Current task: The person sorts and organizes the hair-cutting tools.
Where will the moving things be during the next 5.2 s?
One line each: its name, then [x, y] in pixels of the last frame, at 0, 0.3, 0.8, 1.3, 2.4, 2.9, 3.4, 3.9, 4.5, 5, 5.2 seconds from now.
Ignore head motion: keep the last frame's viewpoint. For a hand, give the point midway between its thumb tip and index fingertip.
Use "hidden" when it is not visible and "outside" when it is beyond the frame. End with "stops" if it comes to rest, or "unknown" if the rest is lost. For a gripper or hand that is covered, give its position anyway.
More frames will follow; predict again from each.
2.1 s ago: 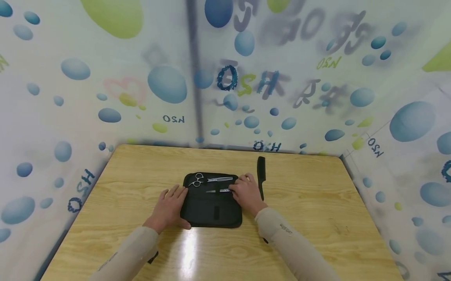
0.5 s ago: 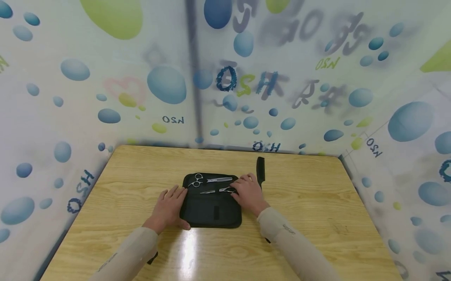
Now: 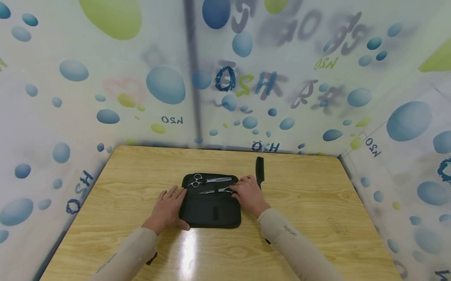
right hand: [227, 190] [225, 191] [220, 193] [218, 193] [215, 193] [224, 188] [251, 184] [257, 188] [258, 191] [259, 191] [258, 195]

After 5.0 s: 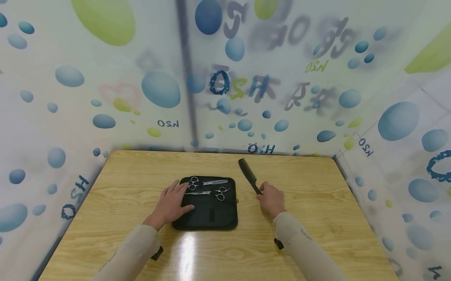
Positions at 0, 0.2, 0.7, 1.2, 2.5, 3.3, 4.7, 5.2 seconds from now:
black handled comb: [250, 176] [249, 176] [248, 177] [249, 173] [215, 192] [208, 202] [188, 214] [190, 214]
left hand: [187, 194] [187, 195] [190, 194] [192, 193] [197, 191] [203, 201] [171, 208] [173, 210]
right hand: [255, 193] [255, 196] [255, 198] [257, 196] [231, 203] [224, 211] [228, 208] [228, 209]

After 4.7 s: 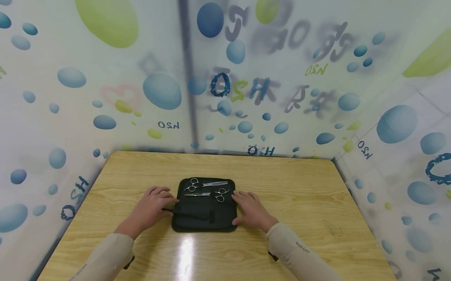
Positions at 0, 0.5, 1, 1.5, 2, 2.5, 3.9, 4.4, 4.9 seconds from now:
black handled comb: [188, 215] [190, 215] [194, 216] [197, 216] [202, 216] stops
left hand: [171, 209] [173, 211] [175, 212] [179, 213] [187, 214] [186, 214] [189, 216] [180, 215] [180, 217]

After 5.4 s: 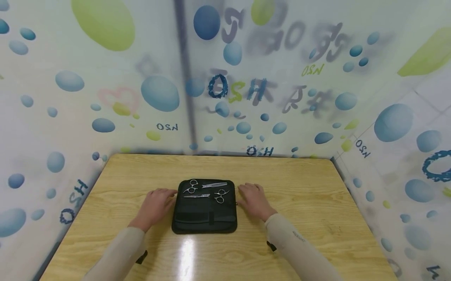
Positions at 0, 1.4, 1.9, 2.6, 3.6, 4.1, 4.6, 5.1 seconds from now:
black zippered tool case: [205, 206] [206, 206] [206, 205] [214, 198] [214, 205] stops
silver pointed cutting scissors: [206, 195] [206, 195] [208, 196] [215, 189] hidden hidden hidden hidden
black handled comb: [203, 219] [203, 219] [204, 219] [213, 207] hidden hidden hidden hidden
left hand: [172, 197] [173, 191] [174, 187] [181, 183] [179, 206] [188, 201] [196, 206] [196, 207]
right hand: [233, 194] [231, 189] [233, 186] [239, 182] [240, 199] [243, 195] stops

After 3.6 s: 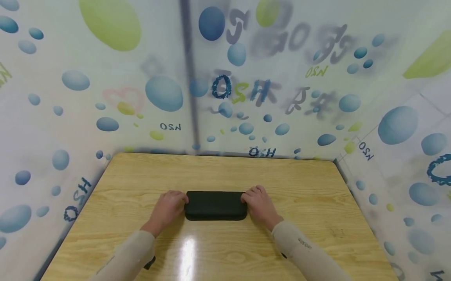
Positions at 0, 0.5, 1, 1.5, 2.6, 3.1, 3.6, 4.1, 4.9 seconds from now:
left hand: [181, 206] [190, 201] [198, 206] stops
right hand: [242, 200] [245, 195] [242, 195] [243, 196] [250, 205] [250, 212] [249, 219] [247, 224] [237, 229]

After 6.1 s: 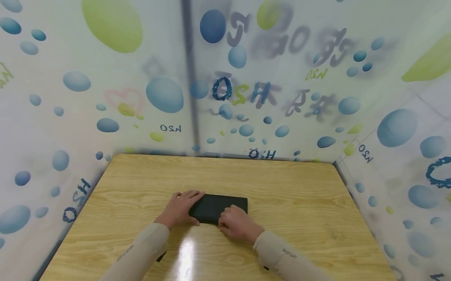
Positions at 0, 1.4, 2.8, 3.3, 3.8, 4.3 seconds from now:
black zippered tool case: [218, 209] [220, 200] stops
left hand: [199, 208] [207, 211] [211, 208] [211, 208] unknown
right hand: [217, 229] [233, 206] [238, 198] [238, 203] [238, 207] [240, 215]

